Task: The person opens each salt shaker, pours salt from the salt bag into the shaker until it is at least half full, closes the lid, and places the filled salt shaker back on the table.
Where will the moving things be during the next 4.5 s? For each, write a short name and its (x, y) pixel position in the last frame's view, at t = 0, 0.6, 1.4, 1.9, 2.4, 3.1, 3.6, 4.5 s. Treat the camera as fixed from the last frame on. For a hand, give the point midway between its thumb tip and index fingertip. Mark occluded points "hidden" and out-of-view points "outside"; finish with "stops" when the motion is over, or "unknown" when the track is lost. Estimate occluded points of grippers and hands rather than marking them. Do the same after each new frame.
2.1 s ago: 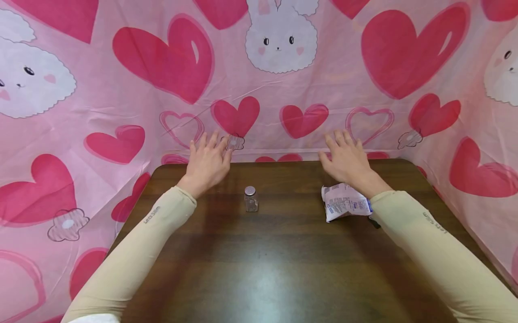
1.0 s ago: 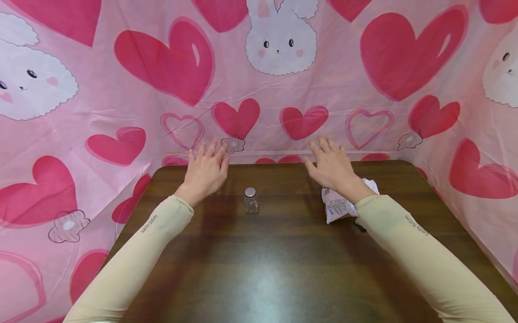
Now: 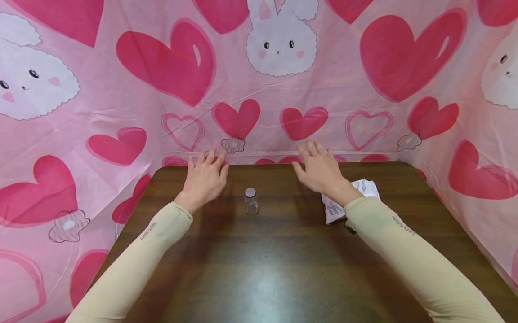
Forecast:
left hand: (226, 159) (227, 167) (233, 182) (237, 191) (241, 200) (249, 203) stops
right hand: (296, 155) (289, 159) (273, 167) (267, 172) (260, 177) (255, 189) (250, 193) (246, 197)

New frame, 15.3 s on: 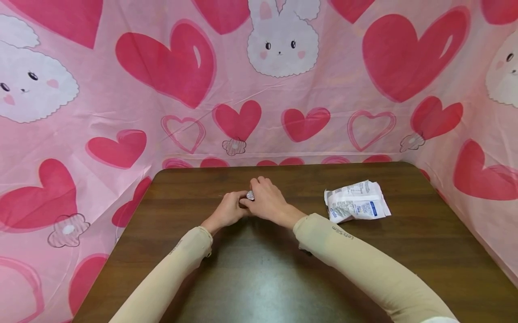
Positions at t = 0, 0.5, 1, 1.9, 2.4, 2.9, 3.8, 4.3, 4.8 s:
silver metal salt shaker lid: (251, 196) (250, 196) (251, 195) (251, 195) (251, 194) (254, 194) (266, 198) (269, 202) (272, 203)
right hand: (246, 198) (247, 198) (247, 199) (248, 199) (248, 200) (251, 200) (262, 201) (265, 204) (268, 206)

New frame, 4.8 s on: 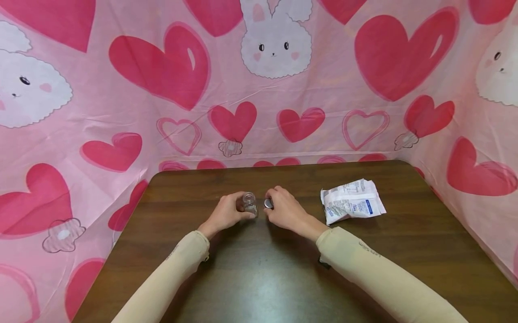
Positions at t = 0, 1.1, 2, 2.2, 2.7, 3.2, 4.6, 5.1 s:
silver metal salt shaker lid: (269, 204) (273, 207) (281, 212) (284, 214) (289, 215) (295, 216) (316, 222) (324, 225)
left hand: (252, 208) (246, 206) (245, 207) (244, 208) (244, 214) (248, 217) (264, 222) (266, 222)
right hand: (265, 206) (270, 210) (277, 217) (279, 218) (284, 219) (292, 221) (313, 227) (321, 230)

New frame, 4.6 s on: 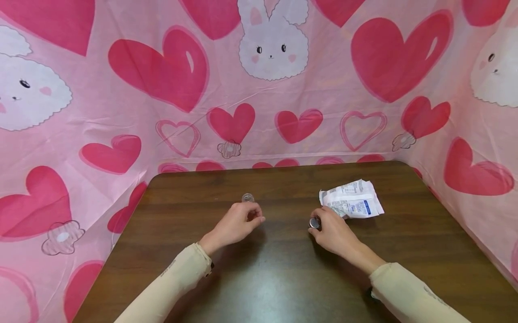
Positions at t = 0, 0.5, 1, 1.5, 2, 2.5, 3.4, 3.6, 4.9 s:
silver metal salt shaker lid: (315, 223) (322, 225) (330, 231) (336, 235) (340, 239) (343, 242) (349, 249) stops
left hand: (263, 223) (264, 222) (265, 223) (264, 224) (264, 224) (265, 224) (267, 224) (267, 224) (276, 226)
right hand: (312, 228) (319, 231) (327, 237) (333, 241) (336, 245) (339, 250) (345, 256) stops

